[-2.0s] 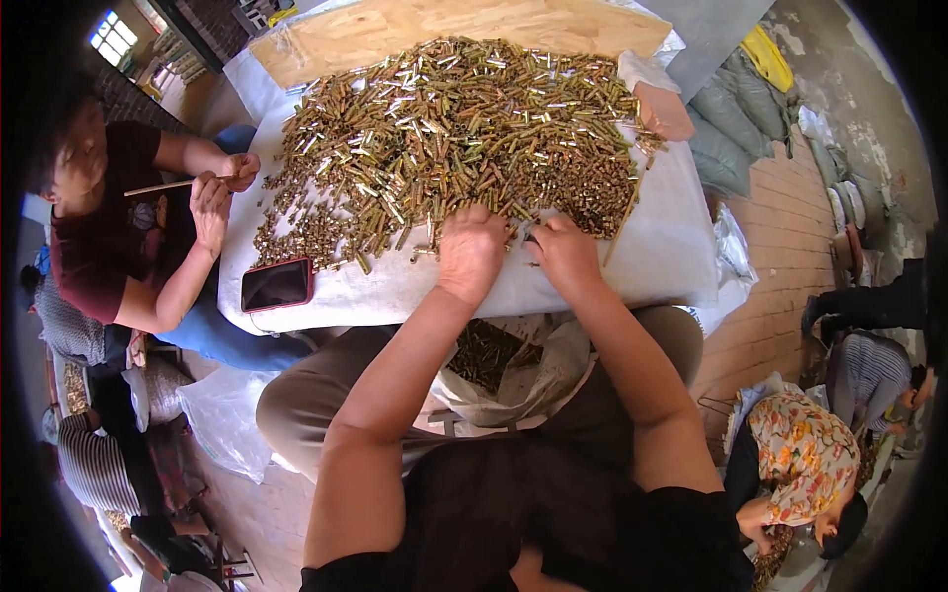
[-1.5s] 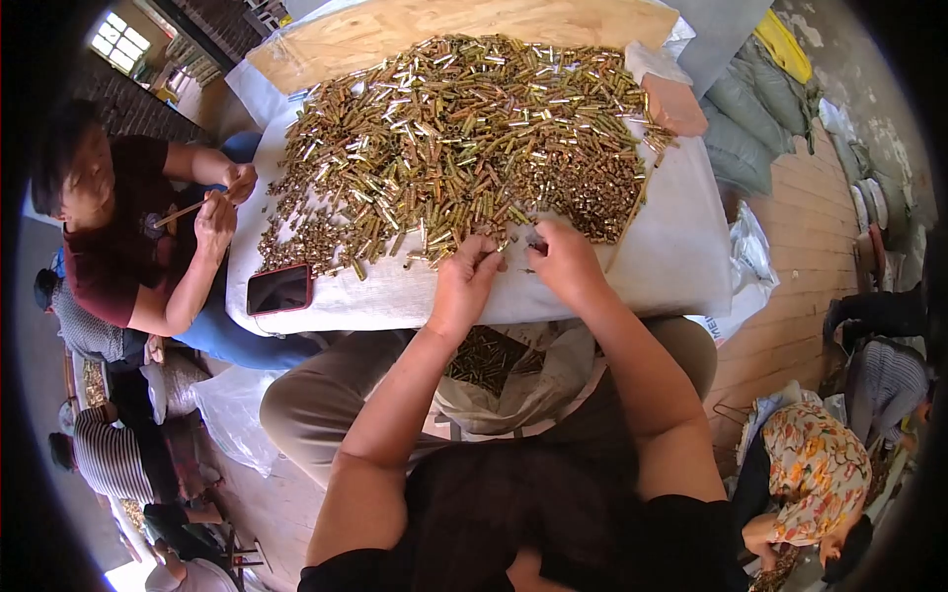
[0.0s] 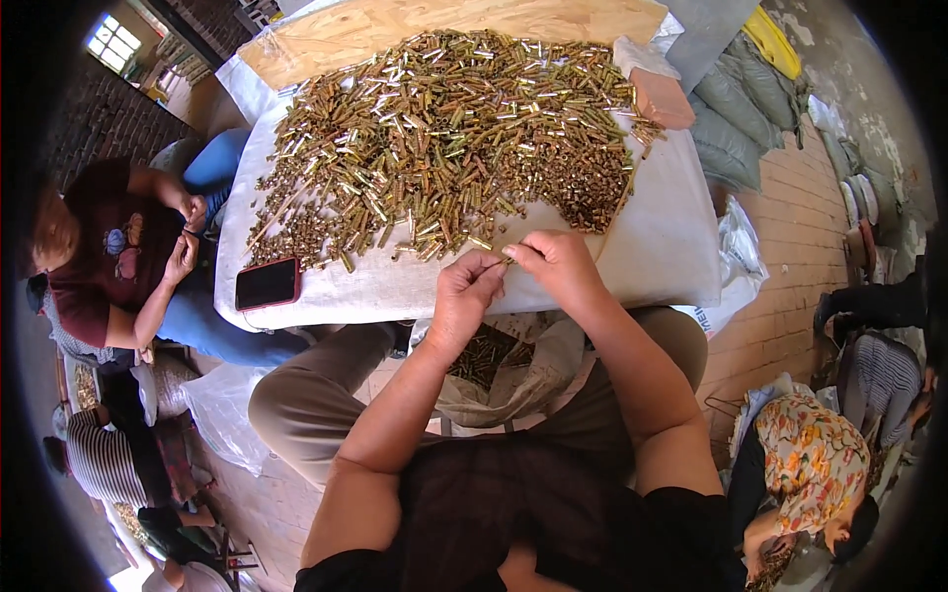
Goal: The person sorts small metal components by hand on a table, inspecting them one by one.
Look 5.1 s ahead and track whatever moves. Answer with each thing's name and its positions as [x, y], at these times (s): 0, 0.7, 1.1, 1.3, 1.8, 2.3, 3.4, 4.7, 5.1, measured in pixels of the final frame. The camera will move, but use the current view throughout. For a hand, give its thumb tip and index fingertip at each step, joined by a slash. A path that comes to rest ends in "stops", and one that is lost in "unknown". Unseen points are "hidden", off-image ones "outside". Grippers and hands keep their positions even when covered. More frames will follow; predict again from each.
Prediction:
brass-colored metal sleeve: hidden hidden [491, 239] [504, 243] [521, 246] [507, 256] hidden hidden hidden
brass-colored metal sleeve: hidden hidden hidden hidden hidden hidden [481, 222] [512, 264] [484, 268]
left hand: [502, 268]/[505, 272] [481, 248]/[483, 238] [489, 249]/[493, 248] [493, 243]/[496, 236] [517, 255]/[519, 249] [507, 258]/[510, 257] [492, 230]/[485, 220] [507, 269]/[508, 272] [489, 271]/[490, 277]
right hand: [511, 252]/[528, 262] [518, 218]/[534, 211] [527, 236]/[523, 234] [532, 238]/[526, 239] [533, 234]/[531, 247] [514, 249]/[525, 262] [526, 217]/[531, 211] [518, 252]/[534, 265] [489, 262]/[513, 273]

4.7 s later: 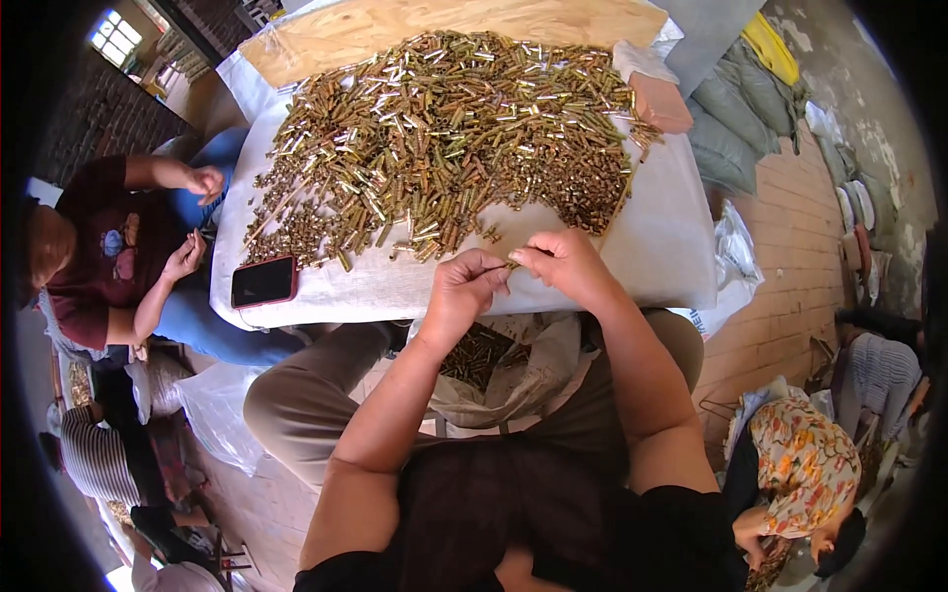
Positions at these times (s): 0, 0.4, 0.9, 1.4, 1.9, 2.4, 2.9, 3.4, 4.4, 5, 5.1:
brass-colored metal sleeve: [510, 265] [481, 268] hidden hidden hidden hidden hidden hidden hidden hidden hidden
brass-colored metal sleeve: hidden hidden hidden [487, 248] [495, 253] [499, 263] [497, 264] hidden hidden hidden hidden
left hand: [505, 269]/[505, 273] [486, 272]/[487, 277] [458, 240]/[450, 233] [490, 256]/[493, 254] [490, 251]/[491, 247] [502, 272]/[505, 271] [497, 270]/[502, 272] [476, 281]/[481, 287] [492, 262]/[489, 257] [506, 268]/[508, 268] [505, 268]/[506, 270]
right hand: [516, 253]/[532, 266] [487, 263]/[510, 274] [499, 244]/[511, 234] [511, 230]/[507, 236] [507, 254]/[505, 260] [506, 244]/[507, 256] [499, 258]/[510, 266] [481, 272]/[496, 276] [511, 236]/[508, 242] [516, 247]/[524, 260] [514, 248]/[523, 261]

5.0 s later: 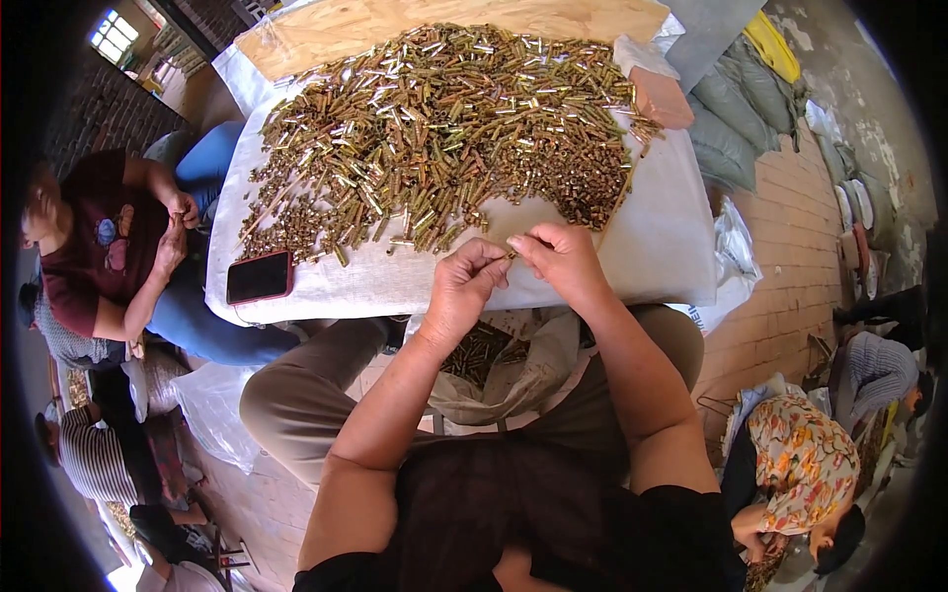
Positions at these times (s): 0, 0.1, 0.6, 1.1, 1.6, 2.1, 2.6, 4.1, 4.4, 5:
brass-colored metal sleeve: hidden hidden hidden hidden [444, 231] [504, 248] [501, 237] hidden hidden hidden
left hand: [506, 263]/[508, 263] [505, 263]/[505, 265] [503, 262]/[503, 266] [472, 263]/[469, 253] [456, 238]/[447, 229] [502, 257]/[505, 249] [495, 242]/[495, 240] [449, 243]/[447, 234] [412, 239]/[406, 236] [440, 236]/[437, 239]
right hand: [515, 242]/[523, 255] [513, 243]/[523, 256] [510, 250]/[524, 256] [496, 236]/[512, 231] [502, 223]/[512, 221] [519, 232]/[514, 240] [523, 236]/[521, 245] [491, 219]/[496, 217] [460, 227]/[465, 229] [478, 221]/[483, 218]

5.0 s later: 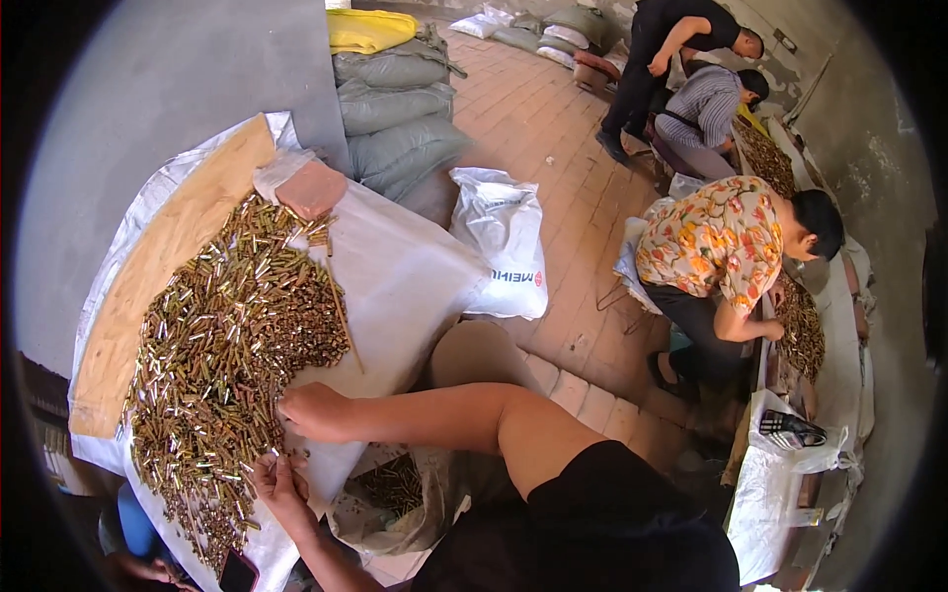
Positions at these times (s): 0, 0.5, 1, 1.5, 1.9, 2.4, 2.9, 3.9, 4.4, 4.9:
brass-colored metal sleeve: [275, 457] [299, 442] [297, 448] [310, 446] [314, 445] [308, 448] [317, 446] hidden hidden hidden
brass-colored metal sleeve: hidden hidden hidden hidden hidden hidden hidden hidden [292, 447] [306, 432]
left hand: [280, 457]/[281, 461] [302, 456]/[296, 445] [301, 453]/[295, 451] [318, 453]/[316, 446] [317, 454]/[315, 448] [314, 451]/[313, 450] [321, 451]/[325, 448] [290, 454]/[289, 456] [290, 451]/[287, 448] [310, 443]/[305, 438]
right hand: [292, 420]/[294, 414] [293, 431]/[297, 436] [311, 441]/[318, 442] [300, 435]/[310, 436] [308, 435]/[320, 432] [297, 429]/[304, 432] [307, 438]/[321, 434] [310, 439]/[304, 432] [299, 421]/[301, 416] [302, 417]/[313, 422]

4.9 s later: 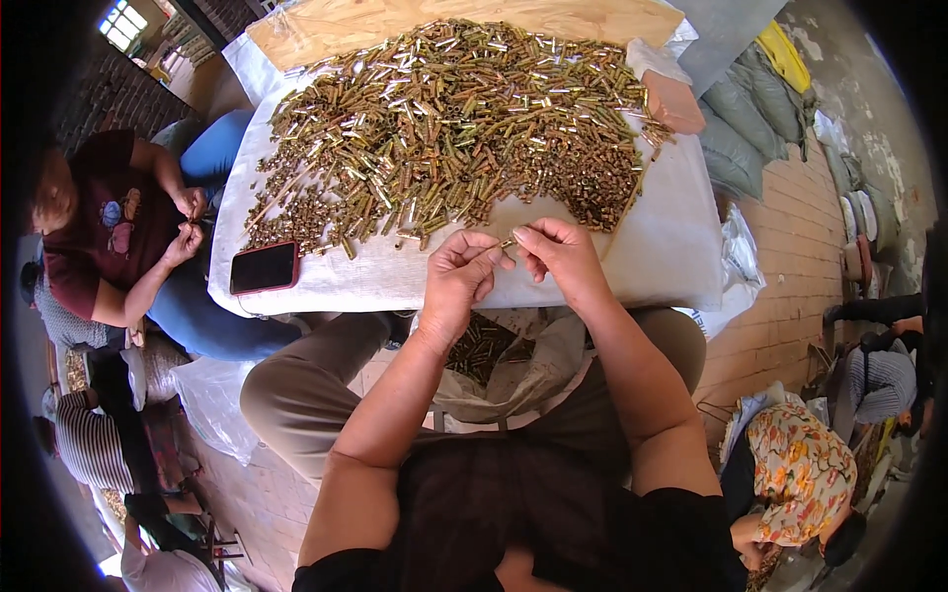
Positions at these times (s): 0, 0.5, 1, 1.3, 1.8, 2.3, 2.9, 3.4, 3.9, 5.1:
brass-colored metal sleeve: hidden hidden hidden hidden [468, 232] [506, 239] [510, 248] hidden hidden hidden
left hand: [498, 252]/[498, 245] [492, 254]/[494, 253] [452, 254]/[446, 247] [445, 238]/[442, 227] [464, 231]/[466, 235] [501, 248]/[501, 241] [504, 254]/[506, 252] [486, 280]/[486, 280] [438, 228]/[436, 225] [506, 258]/[508, 256]
right hand: [520, 230]/[518, 243] [505, 246]/[519, 257] [495, 233]/[503, 222] [489, 230]/[509, 222] [506, 229]/[515, 224] [518, 225]/[518, 236] [517, 235]/[533, 255] [494, 253]/[512, 260] [484, 239]/[492, 231] [526, 240]/[531, 250]

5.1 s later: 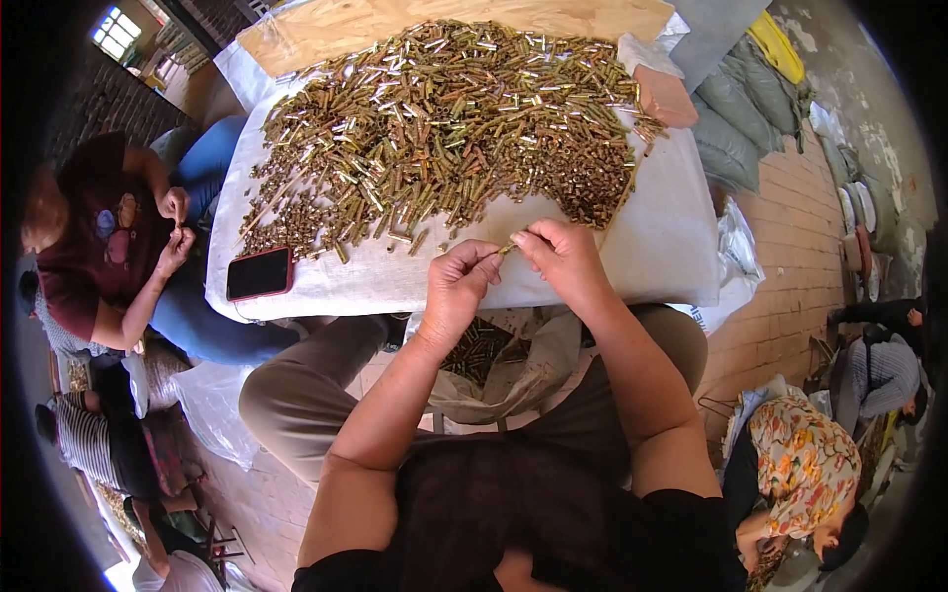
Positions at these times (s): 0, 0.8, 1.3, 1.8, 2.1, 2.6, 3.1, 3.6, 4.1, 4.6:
brass-colored metal sleeve: hidden hidden [491, 243] [514, 250] [506, 253] [493, 293] hidden hidden hidden hidden
brass-colored metal sleeve: hidden hidden hidden hidden hidden hidden [426, 241] [487, 250] [498, 240] [506, 252]
left hand: [498, 258]/[501, 256] [456, 217]/[450, 216] [487, 255]/[485, 245] [505, 259]/[508, 257] [498, 258]/[501, 260] [449, 260]/[445, 250] [425, 247]/[421, 239] [486, 262]/[481, 257] [500, 250]/[498, 243] [501, 262]/[506, 259]
right hand: [517, 239]/[524, 249] [481, 225]/[495, 217] [512, 227]/[508, 235] [522, 237]/[524, 250] [513, 242]/[524, 245] [486, 232]/[488, 221] [475, 226]/[485, 218] [500, 238]/[500, 243] [521, 227]/[516, 234] [510, 235]/[517, 250]

